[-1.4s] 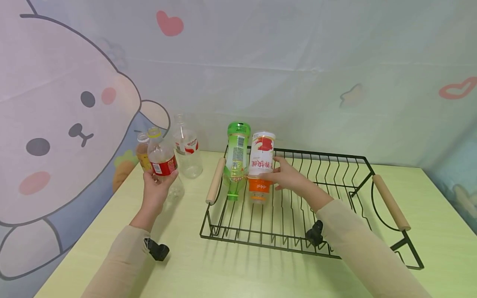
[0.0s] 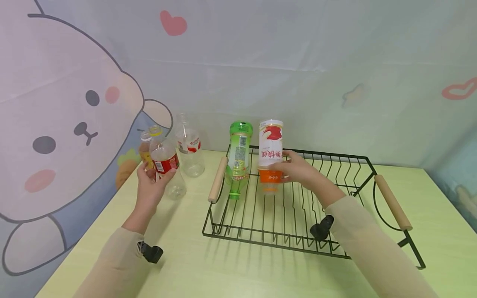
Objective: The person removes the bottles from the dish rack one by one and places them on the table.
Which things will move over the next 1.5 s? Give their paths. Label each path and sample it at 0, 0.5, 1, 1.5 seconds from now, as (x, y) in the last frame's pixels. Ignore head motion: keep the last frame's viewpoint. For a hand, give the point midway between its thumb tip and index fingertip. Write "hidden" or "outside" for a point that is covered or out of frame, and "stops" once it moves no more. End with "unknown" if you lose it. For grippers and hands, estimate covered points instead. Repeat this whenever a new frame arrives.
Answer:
white and orange bottle: (271, 156) (278, 149) (282, 144) (280, 151)
left hand: (163, 164) (162, 157) (173, 152) (193, 154)
right hand: (271, 159) (277, 152) (283, 149) (283, 154)

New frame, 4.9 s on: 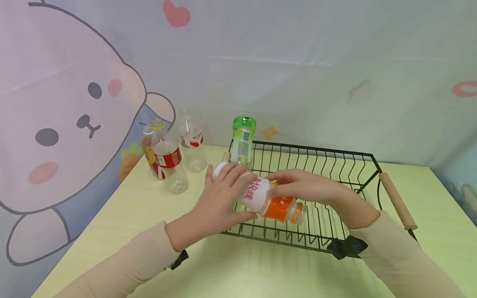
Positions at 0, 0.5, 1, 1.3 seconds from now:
white and orange bottle: (258, 194) (255, 193) (244, 184) (233, 175)
left hand: (254, 193) (253, 192) (242, 183) (232, 174)
right hand: (263, 185) (260, 184) (257, 167) (259, 152)

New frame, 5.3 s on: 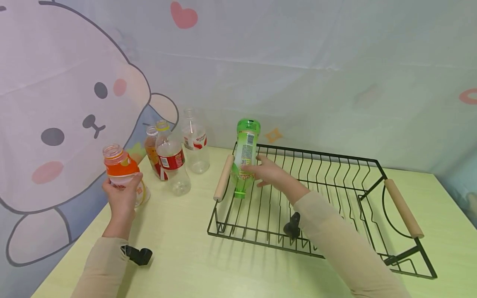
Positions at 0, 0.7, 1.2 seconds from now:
green plastic bottle: (245, 156) (246, 156) (255, 139)
left hand: (131, 172) (131, 171) (121, 163)
right hand: (246, 160) (247, 160) (251, 146)

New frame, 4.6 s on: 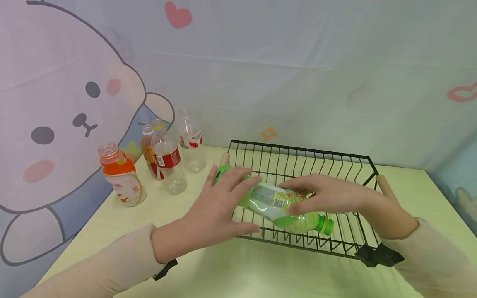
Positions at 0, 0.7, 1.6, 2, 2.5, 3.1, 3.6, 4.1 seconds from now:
green plastic bottle: (271, 201) (271, 210) (264, 207) (238, 180) (197, 159) (194, 168) (192, 172) (190, 173)
left hand: (256, 200) (259, 209) (253, 201) (230, 181) (196, 165) (196, 171) stops
right hand: (279, 195) (276, 201) (274, 192) (292, 168) (287, 194) (275, 218) (272, 227) (272, 230)

